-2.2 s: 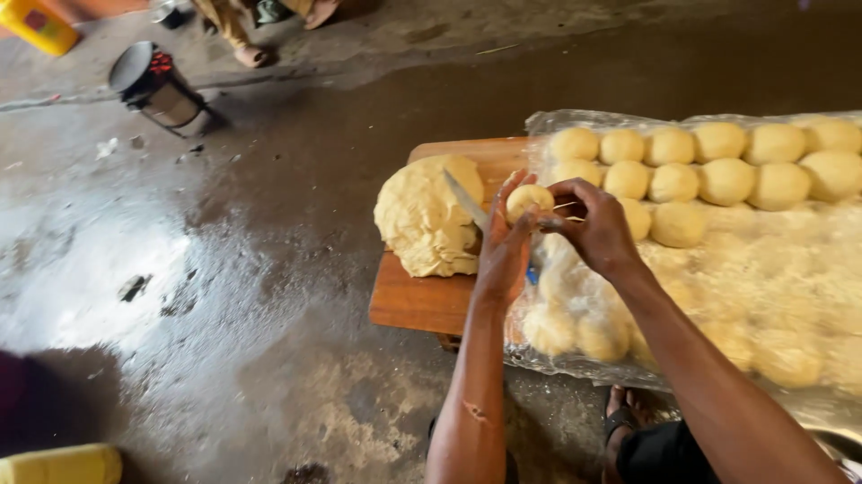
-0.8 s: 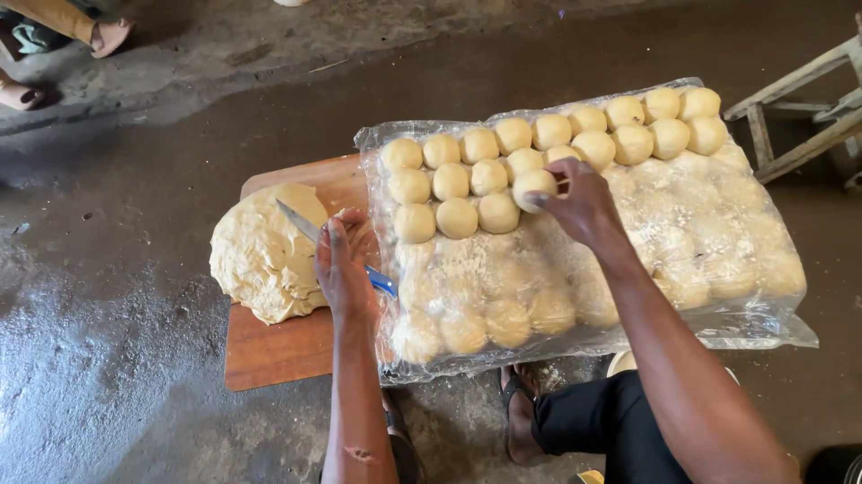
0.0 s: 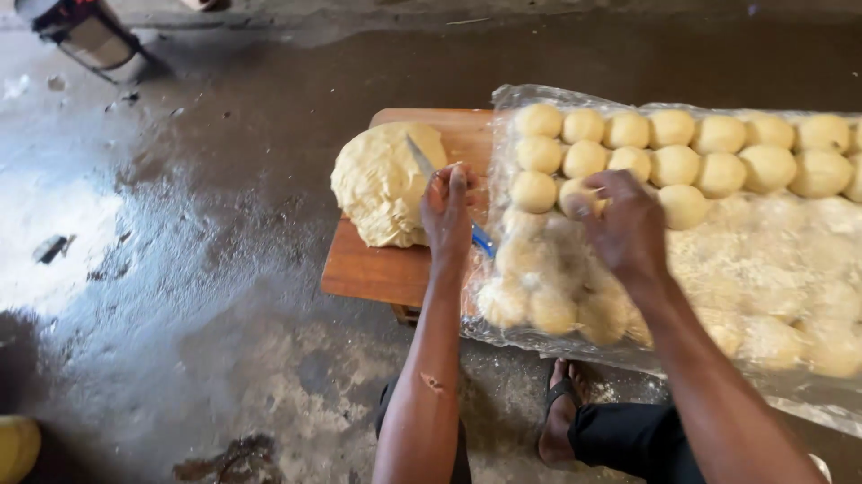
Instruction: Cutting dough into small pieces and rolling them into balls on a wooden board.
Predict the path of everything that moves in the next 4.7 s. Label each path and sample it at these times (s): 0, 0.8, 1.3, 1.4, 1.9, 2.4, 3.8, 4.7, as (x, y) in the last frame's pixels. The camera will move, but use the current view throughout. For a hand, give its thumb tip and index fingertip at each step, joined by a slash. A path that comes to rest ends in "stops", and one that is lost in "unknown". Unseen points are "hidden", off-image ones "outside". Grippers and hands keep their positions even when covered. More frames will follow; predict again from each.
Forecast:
blue-handled knife: (451, 198) (460, 188) (408, 192) (402, 214) (412, 242) (399, 278) (452, 215) (452, 215)
small dough ball: hidden hidden hidden hidden (375, 267) (361, 280) (479, 195) (473, 189)
left hand: (457, 165)/(465, 167) (428, 234)/(396, 193) (395, 242)/(374, 222) (387, 252)/(365, 236) (376, 284)/(362, 255) (362, 293)/(346, 278) (484, 199)/(481, 169) (485, 189)/(482, 161)
right hand: (568, 203)/(585, 187) (461, 220)/(473, 211) (421, 228)/(425, 215) (423, 241)/(425, 233) (442, 288)/(442, 270) (428, 312)/(430, 313) (498, 206)/(492, 184) (495, 206)/(494, 187)

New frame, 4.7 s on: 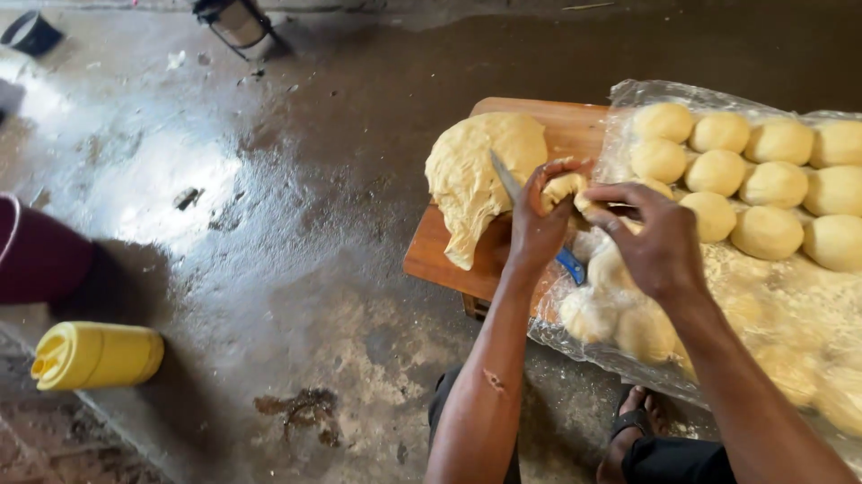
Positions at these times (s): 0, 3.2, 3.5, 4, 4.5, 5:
small dough ball: (568, 192) hidden (611, 170) (571, 190) (590, 197) (553, 182)
left hand: (581, 193)/(583, 164) outside (629, 168)/(615, 146) (581, 199)/(575, 168) (607, 195)/(591, 171) (559, 184)/(555, 159)
right hand: (590, 213)/(593, 192) (635, 173)/(616, 183) (619, 194)/(630, 172) (596, 204)/(603, 194) (608, 203)/(612, 194) (580, 207)/(586, 195)

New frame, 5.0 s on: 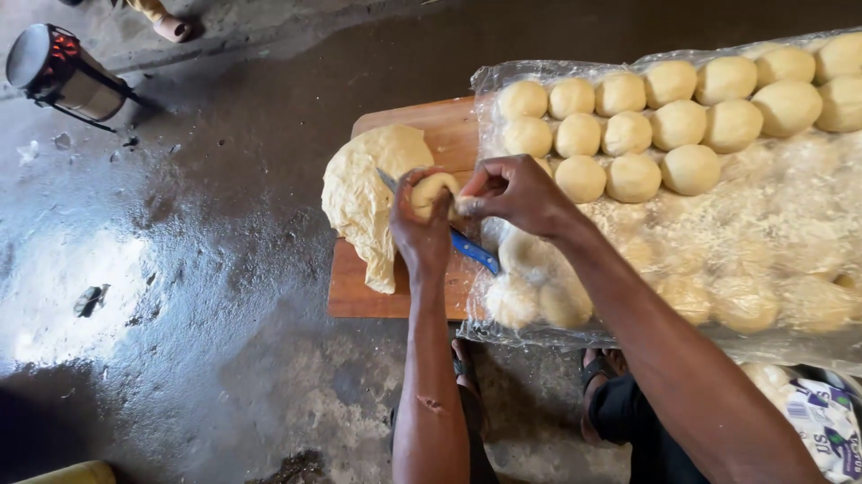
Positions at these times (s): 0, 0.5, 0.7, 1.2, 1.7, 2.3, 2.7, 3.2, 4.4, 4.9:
small dough ball: (436, 196) (383, 200) (402, 200) (458, 186) (463, 187) (470, 187) (466, 177) (467, 189) (749, 173) (750, 171)
left hand: (445, 194)/(433, 173) (380, 194)/(366, 182) (400, 198)/(387, 180) (459, 184)/(452, 158) (467, 188)/(458, 160) (470, 187)/(459, 161) (425, 173)/(446, 157) (429, 176)/(456, 160) (453, 171)/(478, 164) (422, 180)/(437, 171)
right hand: (465, 213)/(467, 200) (424, 211)/(423, 202) (434, 173)/(431, 167) (466, 193)/(473, 173) (475, 195)/(482, 174) (482, 195)/(488, 168) (473, 194)/(484, 168) (458, 216)/(468, 156) (745, 187)/(766, 154) (592, 181)/(610, 155)

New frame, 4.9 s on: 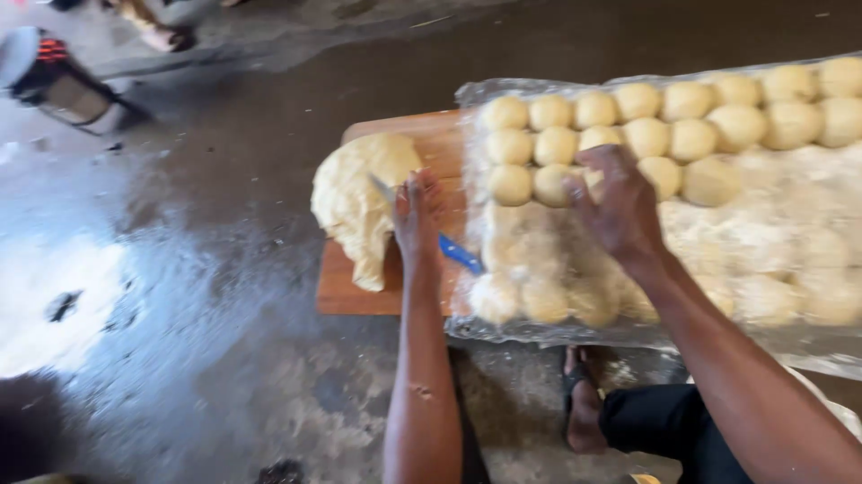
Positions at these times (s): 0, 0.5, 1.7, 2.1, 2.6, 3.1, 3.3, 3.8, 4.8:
blue-handled knife: (424, 229) (419, 221) (381, 205) (361, 241) (386, 228) (363, 267) (388, 297) (410, 247) (410, 247)
small dough ball: hidden hidden hidden hidden hidden (342, 285) (325, 291) (380, 255) (444, 196)
left hand: (407, 181)/(422, 174) (388, 270)/(351, 258) (342, 222)/(330, 209) (337, 261)/(322, 253) (376, 261)/(340, 243) (354, 288)/(332, 276) (328, 295)/(311, 288) (387, 258)/(365, 237) (442, 204)/(434, 161)
right hand: (562, 183)/(578, 160) (435, 252)/(445, 238) (391, 218)/(404, 213) (375, 260)/(386, 255) (397, 249)/(412, 247) (378, 287)/(389, 277) (408, 309)/(424, 308) (393, 262)/(394, 240) (462, 210)/(466, 186)

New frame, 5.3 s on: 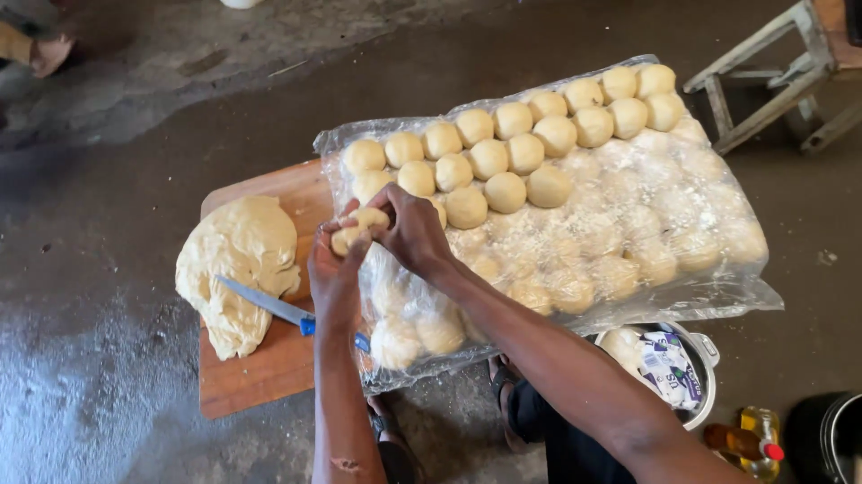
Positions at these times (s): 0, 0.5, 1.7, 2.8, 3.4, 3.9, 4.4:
small dough ball: (360, 229) (343, 240) (333, 234) (337, 236) (306, 249) (217, 276) (277, 251)
left hand: (367, 236)/(350, 222) (344, 246)/(333, 210) (335, 236)/(317, 214) (341, 236)/(320, 219) (320, 242)/(300, 225) (225, 267)/(195, 258) (283, 245)/(262, 229)
right hand: (361, 233)/(364, 209) (352, 257)/(360, 230) (342, 248)/(351, 221) (352, 241)/(356, 222) (329, 242)/(330, 237) (299, 263)/(281, 236) (293, 233)/(289, 228)

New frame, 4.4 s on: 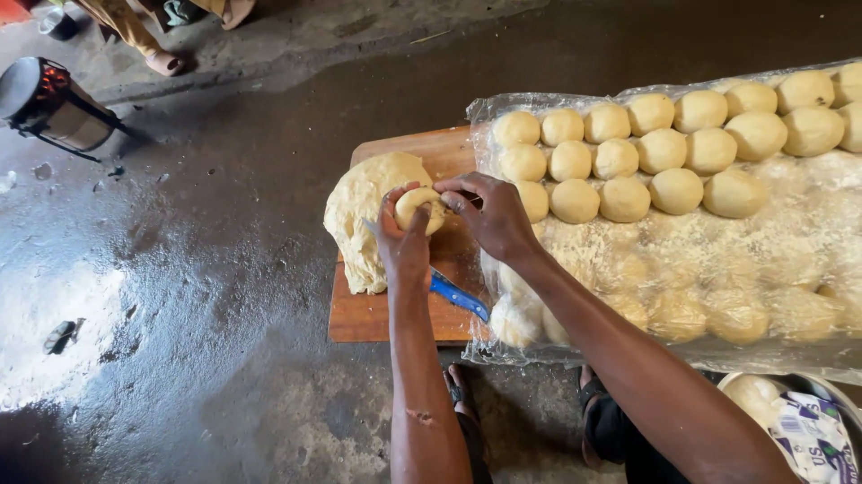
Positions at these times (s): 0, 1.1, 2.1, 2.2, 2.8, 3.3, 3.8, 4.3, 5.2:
small dough ball: (420, 210) (484, 200) (501, 190) (485, 191) (504, 205) (791, 143) (775, 183) (770, 182) (794, 174)
left hand: (426, 205)/(410, 187) (484, 204)/(475, 180) (478, 191)/(479, 161) (440, 189)/(466, 174) (463, 184)/(497, 180) (511, 195)/(510, 183) (727, 264)/(745, 241) (739, 266)/(732, 220) (747, 266)/(746, 232)
right hand: (441, 195)/(436, 190) (488, 210)/(496, 188) (505, 193)/(513, 179) (500, 210)/(507, 181) (501, 222)/(507, 174) (778, 152)/(820, 120) (783, 191)/(795, 165) (787, 185)/(797, 167) (772, 160)/(790, 131)

